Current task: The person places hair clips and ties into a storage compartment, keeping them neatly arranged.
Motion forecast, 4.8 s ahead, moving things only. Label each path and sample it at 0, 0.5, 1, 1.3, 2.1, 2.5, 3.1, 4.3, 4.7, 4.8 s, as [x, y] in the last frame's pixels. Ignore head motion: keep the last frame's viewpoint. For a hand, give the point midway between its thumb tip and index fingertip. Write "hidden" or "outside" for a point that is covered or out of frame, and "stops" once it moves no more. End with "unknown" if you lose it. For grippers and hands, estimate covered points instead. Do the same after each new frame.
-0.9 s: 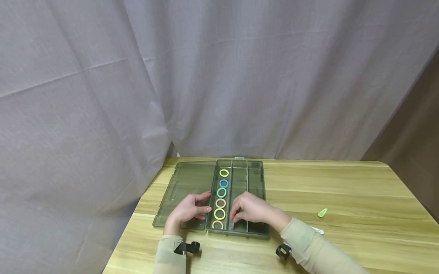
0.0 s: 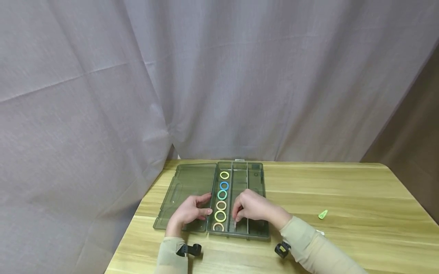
right hand: [242, 218] [243, 214] [242, 218] [244, 221] [242, 220] [241, 213] [264, 201] [307, 226] stops

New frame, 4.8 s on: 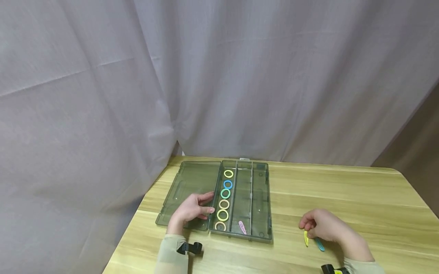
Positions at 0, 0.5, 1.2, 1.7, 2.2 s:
yellow hair clip: [306, 238] [299, 233] [290, 226] [279, 216] hidden
right hand: [311, 232] [309, 231] [301, 224] [284, 209] unknown

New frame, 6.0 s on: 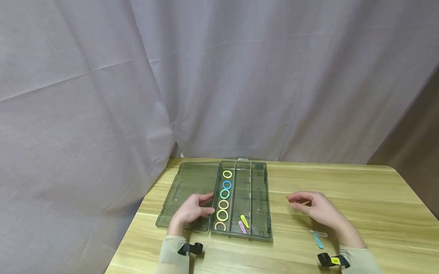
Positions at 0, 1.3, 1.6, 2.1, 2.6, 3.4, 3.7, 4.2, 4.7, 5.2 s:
light green hair clip: [326, 217] [326, 217] [326, 217] [327, 217] [323, 217] [322, 216] [322, 216] [322, 216] [323, 216] [282, 199]
right hand: [295, 200] [331, 211] [328, 212] [326, 214] [326, 215] [326, 214] [326, 214] [326, 214] [327, 213] [288, 198]

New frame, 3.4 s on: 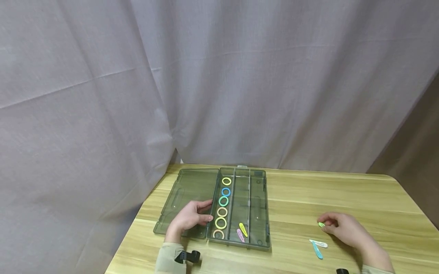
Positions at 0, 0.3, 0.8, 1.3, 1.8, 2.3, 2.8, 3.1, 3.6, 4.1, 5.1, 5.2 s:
light green hair clip: [322, 225] [322, 224] [321, 225] [322, 225] [281, 206] [243, 208] [241, 214] [242, 216] [242, 218] stops
right hand: [326, 223] [326, 222] [326, 223] [326, 222] [287, 205] [248, 204] [246, 209] [246, 211] [248, 212] stops

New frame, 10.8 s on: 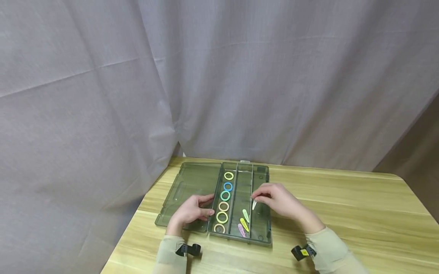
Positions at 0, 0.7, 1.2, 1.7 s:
white hair clip: [254, 204] [244, 202] [244, 202] hidden
right hand: [260, 198] [248, 196] [248, 197] unknown

